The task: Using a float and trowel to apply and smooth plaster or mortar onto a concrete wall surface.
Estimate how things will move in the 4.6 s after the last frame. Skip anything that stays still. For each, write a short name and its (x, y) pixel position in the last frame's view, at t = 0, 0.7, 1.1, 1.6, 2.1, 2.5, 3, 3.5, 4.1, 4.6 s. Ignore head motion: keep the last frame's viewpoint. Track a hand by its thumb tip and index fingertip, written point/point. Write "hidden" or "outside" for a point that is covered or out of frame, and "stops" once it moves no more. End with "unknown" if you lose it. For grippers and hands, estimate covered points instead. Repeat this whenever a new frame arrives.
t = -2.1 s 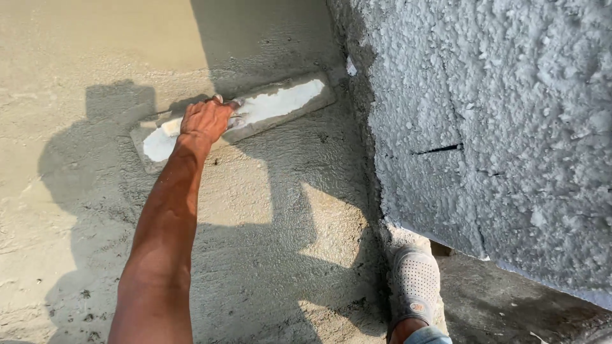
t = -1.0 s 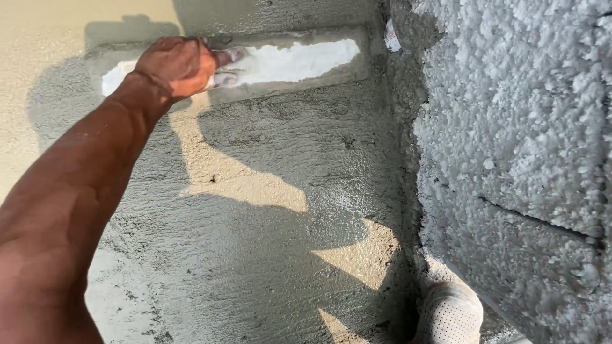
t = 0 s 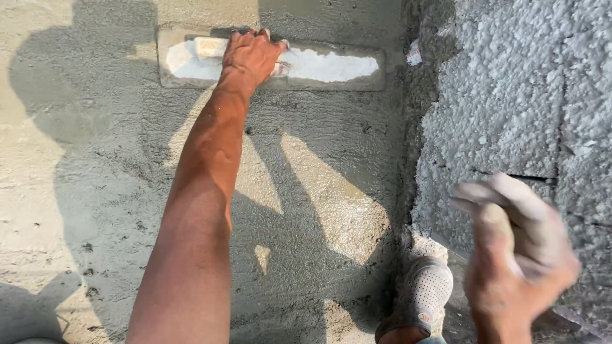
long white rectangular float: (272, 61) (271, 54) (275, 63) (273, 72) (268, 64) (272, 55) (275, 56) (273, 64) (264, 69) (252, 59)
left hand: (266, 54)/(282, 45) (271, 56)/(268, 42) (258, 51)/(255, 47) (261, 74)/(273, 60) (269, 74)/(267, 52) (261, 55)/(271, 43) (270, 62)/(275, 46) (266, 62)/(272, 53) (250, 65)/(256, 54) (254, 73)/(252, 49)
right hand: (439, 172)/(445, 151) (328, 72)/(344, 45) (328, 83)/(345, 50) (317, 99)/(336, 64) (326, 92)/(329, 61) (329, 86)/(337, 63) (340, 89)/(339, 69) (331, 87)/(336, 69) (324, 84)/(327, 68) (322, 87)/(316, 60)

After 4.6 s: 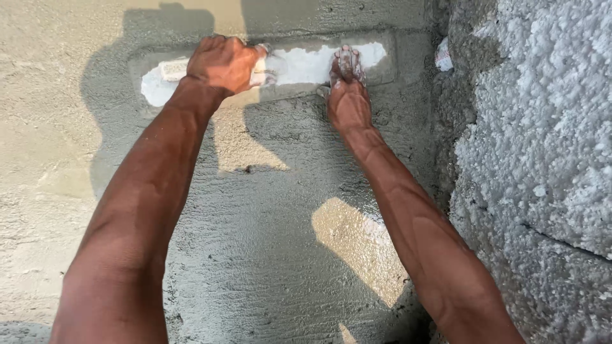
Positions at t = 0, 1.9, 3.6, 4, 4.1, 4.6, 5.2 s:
long white rectangular float: (264, 69) (201, 40) (244, 58) (269, 59) (234, 43) (271, 52) (281, 60)
left hand: (265, 85)/(263, 58) (170, 30)/(187, 13) (221, 56)/(234, 41) (248, 46)/(264, 29) (236, 47)/(237, 24) (256, 68)/(260, 41) (265, 62)/(276, 46)

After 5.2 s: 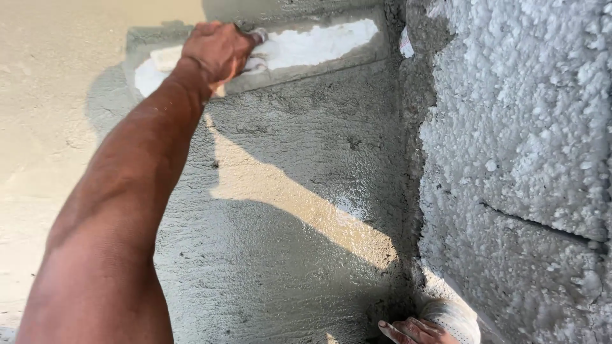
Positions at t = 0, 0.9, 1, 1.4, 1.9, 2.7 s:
long white rectangular float: (256, 54) (230, 42) (218, 51) (255, 62) (259, 51) hidden
left hand: (240, 56)/(250, 41) (207, 38)/(225, 22) (196, 45)/(213, 31) (230, 53)/(240, 40) (243, 50)/(259, 36) unknown

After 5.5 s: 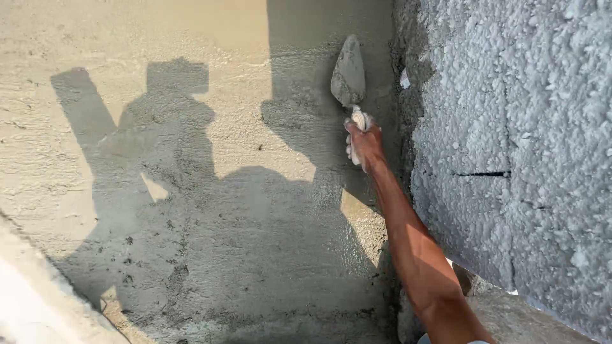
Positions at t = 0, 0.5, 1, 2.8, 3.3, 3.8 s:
pointed trowel with wooden handle: (351, 88) (349, 60) (342, 61) (225, 72) (264, 63) (336, 71)
right hand: (344, 125)/(349, 120) (347, 87)/(350, 84) (341, 86)/(348, 83) (251, 90)/(253, 86) (281, 92)/(288, 79) (334, 95)/(337, 95)

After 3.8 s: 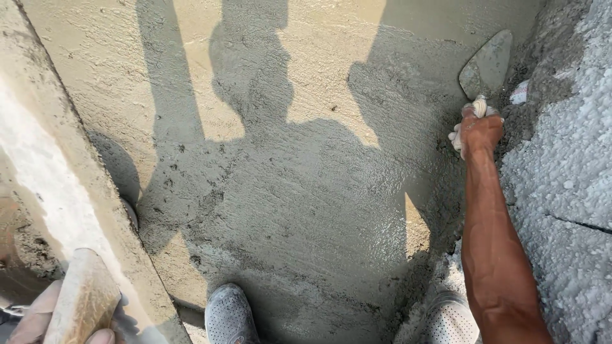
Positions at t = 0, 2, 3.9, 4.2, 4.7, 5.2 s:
long white rectangular float: (72, 225) (259, 167) (455, 213) (451, 246) (476, 252) (496, 184)
pointed trowel with wooden handle: (483, 81) (562, 256) outside outside outside outside
left hand: (54, 321)/(48, 283) (275, 153)/(271, 126) (421, 246)/(432, 217) (452, 269)/(447, 238) (472, 280)/(459, 250) (490, 215)/(487, 185)
right hand: (465, 104)/(467, 107) outside/(581, 320) outside outside outside outside

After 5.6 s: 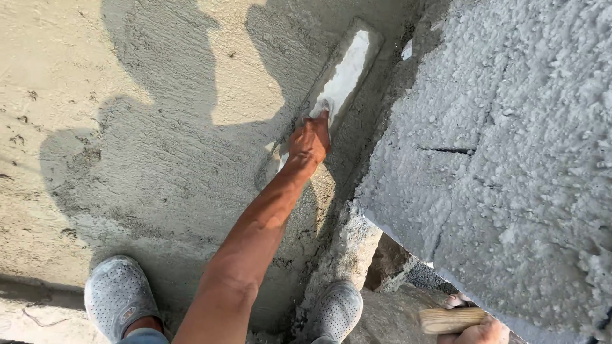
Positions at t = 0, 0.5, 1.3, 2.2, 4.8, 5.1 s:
long white rectangular float: (323, 107) (332, 143) (318, 153) (336, 142) outside (282, 153)
pointed trowel with wooden handle: (461, 319) (467, 289) (455, 325) (459, 295) (440, 283) (432, 282)
left hand: (321, 129)/(317, 121) (320, 168)/(328, 151) (321, 177)/(322, 159) (339, 163)/(342, 148) (6, 252)/outside (269, 214)/(255, 174)
right hand: (465, 290)/(474, 295) (464, 278)/(478, 279) (497, 300)/(477, 289) (492, 277)/(468, 278) (415, 294)/(413, 297) (415, 288)/(414, 290)

